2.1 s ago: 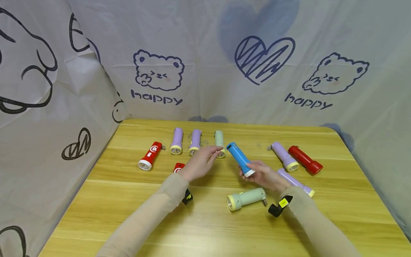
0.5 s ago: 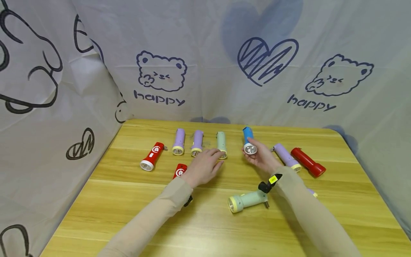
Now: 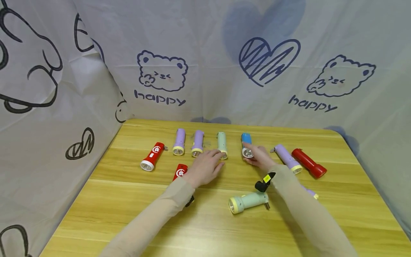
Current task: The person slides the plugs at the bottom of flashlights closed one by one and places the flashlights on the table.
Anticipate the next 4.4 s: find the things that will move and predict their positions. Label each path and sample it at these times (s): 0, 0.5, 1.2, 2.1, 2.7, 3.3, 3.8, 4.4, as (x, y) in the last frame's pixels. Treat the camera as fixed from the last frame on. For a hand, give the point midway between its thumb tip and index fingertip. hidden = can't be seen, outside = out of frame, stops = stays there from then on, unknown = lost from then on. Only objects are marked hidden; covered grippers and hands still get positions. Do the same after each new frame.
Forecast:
left hand: (223, 157) (225, 156) (224, 157) (223, 157) (222, 155) (238, 152) (250, 159) (252, 165)
right hand: (240, 146) (240, 148) (240, 150) (241, 149) (243, 145) (267, 136) (278, 151) (278, 154)

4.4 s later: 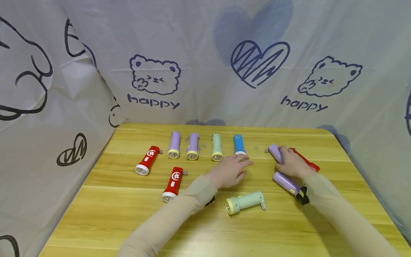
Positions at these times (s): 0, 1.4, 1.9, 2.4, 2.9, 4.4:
purple flashlight: (279, 156) (275, 152) (269, 150) (258, 151) (247, 155) (241, 162)
left hand: (246, 165) (242, 164) (236, 160) (228, 154) (223, 147) (227, 149)
right hand: (272, 154) (270, 150) (262, 148) (252, 149) (241, 154) (235, 161)

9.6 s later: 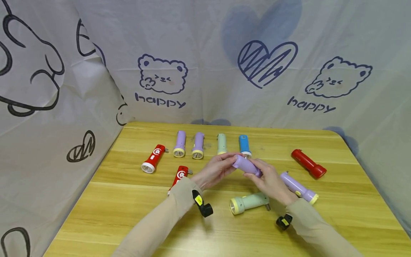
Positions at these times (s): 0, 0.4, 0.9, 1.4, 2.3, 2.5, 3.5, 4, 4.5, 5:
purple flashlight: (248, 167) (247, 167) (246, 167) (245, 170) (246, 172) (246, 172) (259, 159) (267, 148) (270, 143) (269, 146)
left hand: (235, 155) (234, 155) (233, 154) (232, 154) (231, 152) (231, 151) (228, 153) (228, 156) (229, 159) (228, 161)
right hand: (241, 166) (240, 166) (239, 167) (239, 172) (240, 174) (240, 174) (251, 160) (261, 150) (262, 143) (261, 150)

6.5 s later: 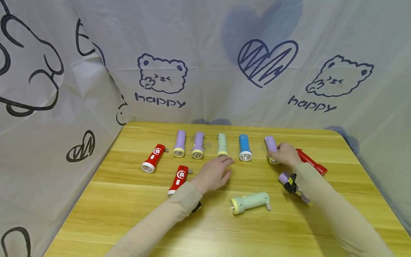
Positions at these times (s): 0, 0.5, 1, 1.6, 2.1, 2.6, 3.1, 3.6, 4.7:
purple flashlight: (296, 188) (296, 188) (296, 188) (296, 188) (296, 188) (296, 188) (298, 186) (293, 187) (278, 181)
pale green flashlight: (249, 202) (249, 202) (249, 202) (249, 202) (249, 202) (251, 201) (250, 201) (234, 192) (225, 190)
left hand: (230, 163) (230, 164) (231, 164) (232, 164) (244, 174) (253, 191) (251, 193) (235, 185) (224, 180)
right hand: (268, 151) (267, 150) (267, 150) (275, 146) (283, 159) (287, 179) (287, 186) (282, 185) (268, 179)

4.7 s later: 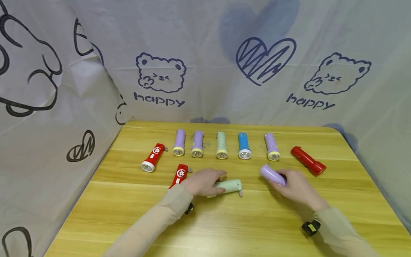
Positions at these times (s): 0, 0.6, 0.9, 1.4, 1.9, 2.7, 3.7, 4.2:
purple flashlight: (277, 178) (265, 172) (259, 168) (249, 165) stops
left hand: (224, 179) (221, 169) (225, 161) (235, 153) stops
right hand: (267, 176) (256, 170) (250, 167) (242, 163) stops

